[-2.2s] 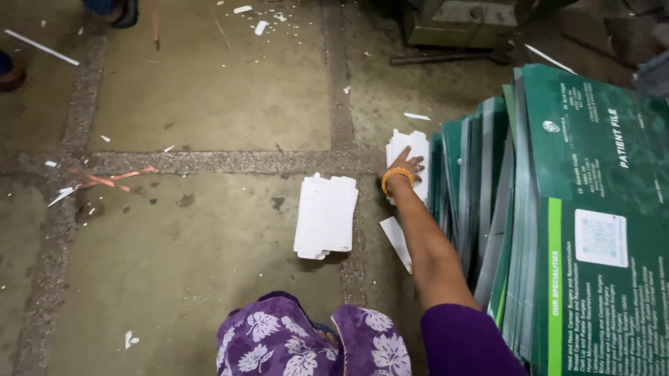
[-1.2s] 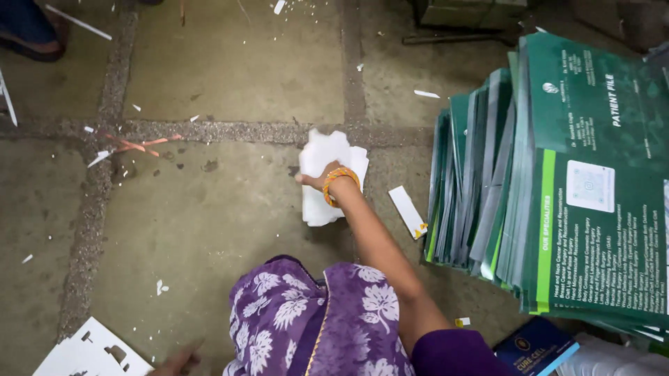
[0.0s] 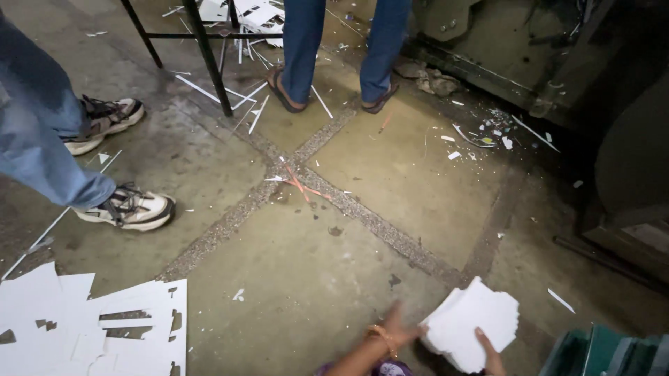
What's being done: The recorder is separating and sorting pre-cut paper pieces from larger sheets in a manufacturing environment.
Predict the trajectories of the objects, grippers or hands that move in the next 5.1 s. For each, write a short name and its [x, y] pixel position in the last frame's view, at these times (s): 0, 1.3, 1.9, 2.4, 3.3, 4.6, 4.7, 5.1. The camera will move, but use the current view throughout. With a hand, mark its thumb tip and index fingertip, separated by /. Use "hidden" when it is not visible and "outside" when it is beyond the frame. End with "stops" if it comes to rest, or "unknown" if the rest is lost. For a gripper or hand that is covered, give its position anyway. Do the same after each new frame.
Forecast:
small bundle of white die-cut pieces: [481, 319] outside stops
stack of white die-cut pieces: [455, 329] outside stops
thick stack of large white sheets: hidden [170, 305] [264, 342] [314, 325] [334, 324] [307, 327] stops
left hand: [424, 329]/[402, 297] [223, 314]/[218, 275] [251, 325]/[236, 305] [281, 333]/[258, 313] [279, 347]/[252, 321] [268, 343]/[236, 338] [268, 339]/[236, 337] [262, 336]/[229, 336]
right hand: [476, 328]/[475, 323] [418, 202]/[411, 169] [314, 295]/[321, 262] [330, 328]/[322, 301] [394, 317]/[393, 296] [370, 315]/[382, 309] stops

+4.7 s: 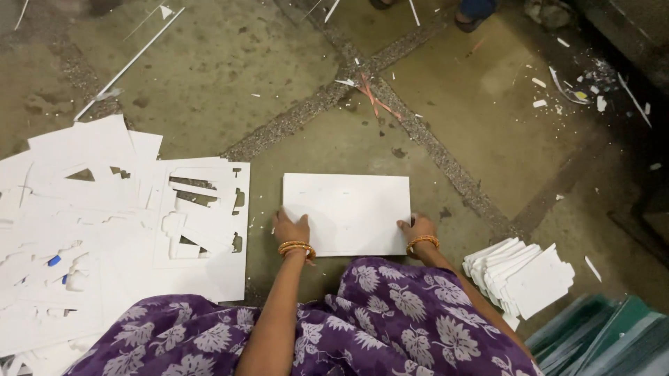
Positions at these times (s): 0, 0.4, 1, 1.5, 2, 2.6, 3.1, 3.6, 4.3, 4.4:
thick stack of large white sheets: [346, 214] [345, 213] [344, 248] stops
thin batch of white pre-cut sheets: hidden hidden [355, 217] [370, 219] [338, 225] [341, 230] [362, 289] [389, 335] [407, 301] [406, 291]
left hand: [306, 217]/[278, 208] [302, 212]/[274, 205] [313, 211]/[308, 200] [312, 210]/[309, 198] [316, 207]/[291, 193] [322, 208]/[314, 196] [339, 222]/[338, 211] [333, 239]/[333, 228] [342, 250]/[343, 237] [338, 246]/[339, 231]
right hand: [398, 223]/[408, 223] [398, 222]/[408, 221] [395, 213]/[420, 183] [392, 200]/[395, 185] [358, 223]/[354, 186] [323, 194]/[329, 184] [335, 190]/[346, 190] [316, 206]/[326, 207] [300, 182]/[330, 198] [310, 164]/[329, 182]

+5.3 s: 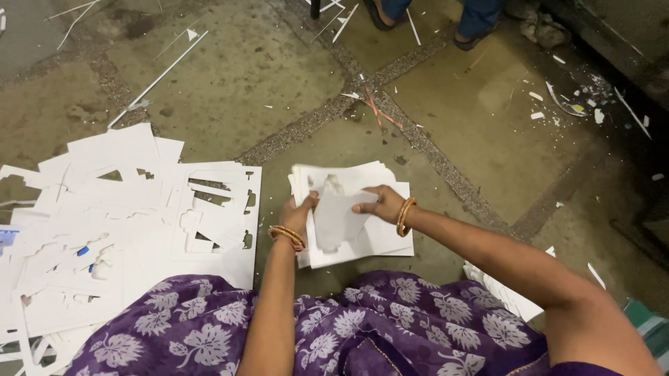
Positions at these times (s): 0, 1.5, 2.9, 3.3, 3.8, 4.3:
thin batch of white pre-cut sheets: [361, 209] [332, 208] stops
small bundle of white die-cut pieces: [339, 214] [356, 212] [353, 189] [484, 198] [550, 266] [528, 282]
left hand: [309, 191]/[314, 196] [340, 217]/[336, 205] [340, 200]/[341, 193] [332, 207]/[321, 203] [328, 217]/[303, 208] [325, 217]/[300, 205]
right hand: [354, 211]/[355, 201] [364, 216]/[363, 194] [374, 175]/[372, 171] [505, 205]/[505, 201] [565, 281]/[566, 279] [544, 301]/[546, 298]

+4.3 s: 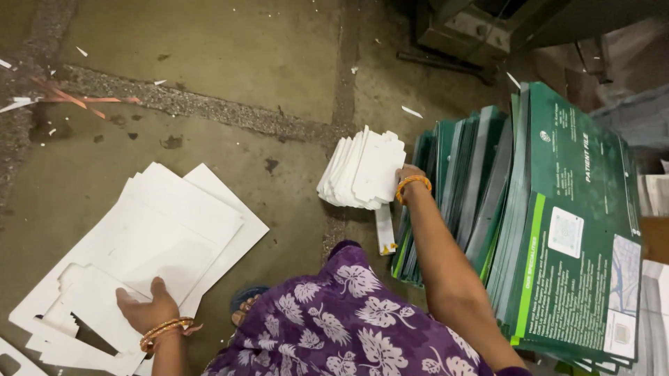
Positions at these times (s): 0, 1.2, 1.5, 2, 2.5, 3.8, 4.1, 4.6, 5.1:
thin batch of white pre-cut sheets: [136, 261] [136, 261] [147, 277] [139, 295] [120, 304] [91, 307] [85, 299] [84, 306] [101, 303]
small bundle of white die-cut pieces: [378, 167] [367, 176] stops
left hand: [158, 279]/[117, 294] [186, 265]/[146, 285] [173, 269]/[141, 293] [154, 270]/[161, 288] [156, 280]/[125, 274] [146, 268]/[80, 278] [139, 269]/[94, 269] [146, 271]/[83, 273] [157, 268]/[90, 272]
right hand: [397, 171]/[398, 165] [254, 198]/[246, 184] [213, 199]/[221, 173] [203, 208]/[201, 190] [227, 207]/[217, 195] [142, 264]/[81, 284] [133, 267]/[71, 265] [146, 275]/[69, 283] [140, 286]/[85, 275]

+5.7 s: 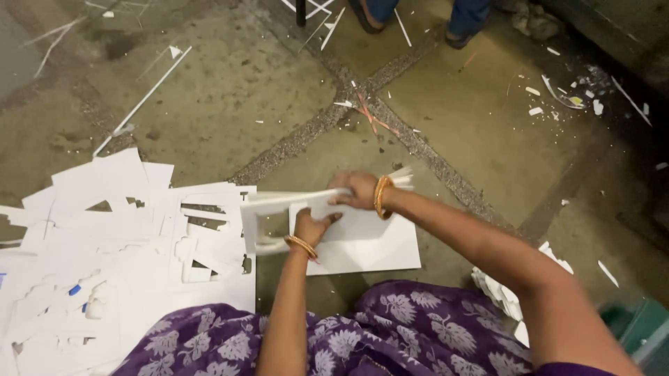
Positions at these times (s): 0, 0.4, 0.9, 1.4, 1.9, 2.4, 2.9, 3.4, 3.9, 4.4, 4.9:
thin batch of white pre-cut sheets: [324, 204] [323, 211] [330, 213] [335, 207] [341, 218] [348, 179] [337, 212] [342, 198] [342, 213] [356, 215] [347, 235]
small bundle of white die-cut pieces: hidden hidden hidden hidden hidden [357, 213] [358, 226] [361, 224] [345, 218] [340, 224] [297, 188]
left hand: [339, 218]/[320, 213] [332, 222]/[320, 208] [339, 218]/[335, 214] [350, 213]/[339, 211] [350, 216]/[344, 220] [362, 217]/[344, 209] [360, 219]/[342, 211] [361, 220]/[348, 215] [349, 211]/[336, 206] [342, 214]/[336, 197] [289, 187]/[277, 178]
right hand: [331, 205]/[328, 194] [320, 217]/[319, 204] [315, 218]/[323, 207] [322, 197]/[329, 200] [325, 218]/[330, 210] [357, 172]/[351, 177] [349, 210]/[358, 205] [353, 178]/[354, 187] [352, 178]/[370, 181] [362, 159]/[390, 179] [357, 187]/[375, 188]

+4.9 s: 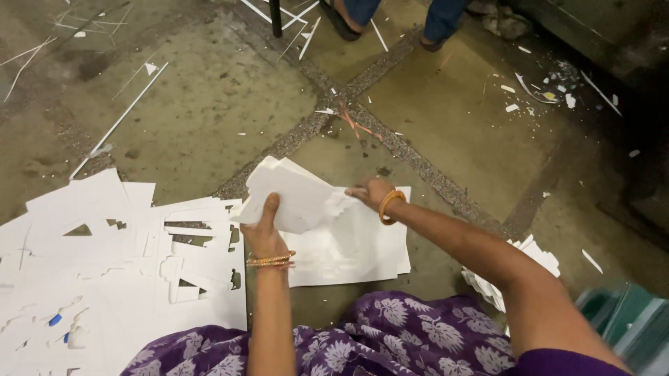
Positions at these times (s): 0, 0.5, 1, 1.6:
small bundle of white die-cut pieces: [287, 195] [329, 209] [338, 217] [338, 224]
left hand: [280, 195]/[266, 186] [333, 214]/[320, 207] [348, 230]/[310, 201] [311, 240]/[309, 233]
right hand: [347, 192]/[365, 191] [346, 215]/[338, 197] [355, 225]/[352, 194] [356, 215]/[360, 199]

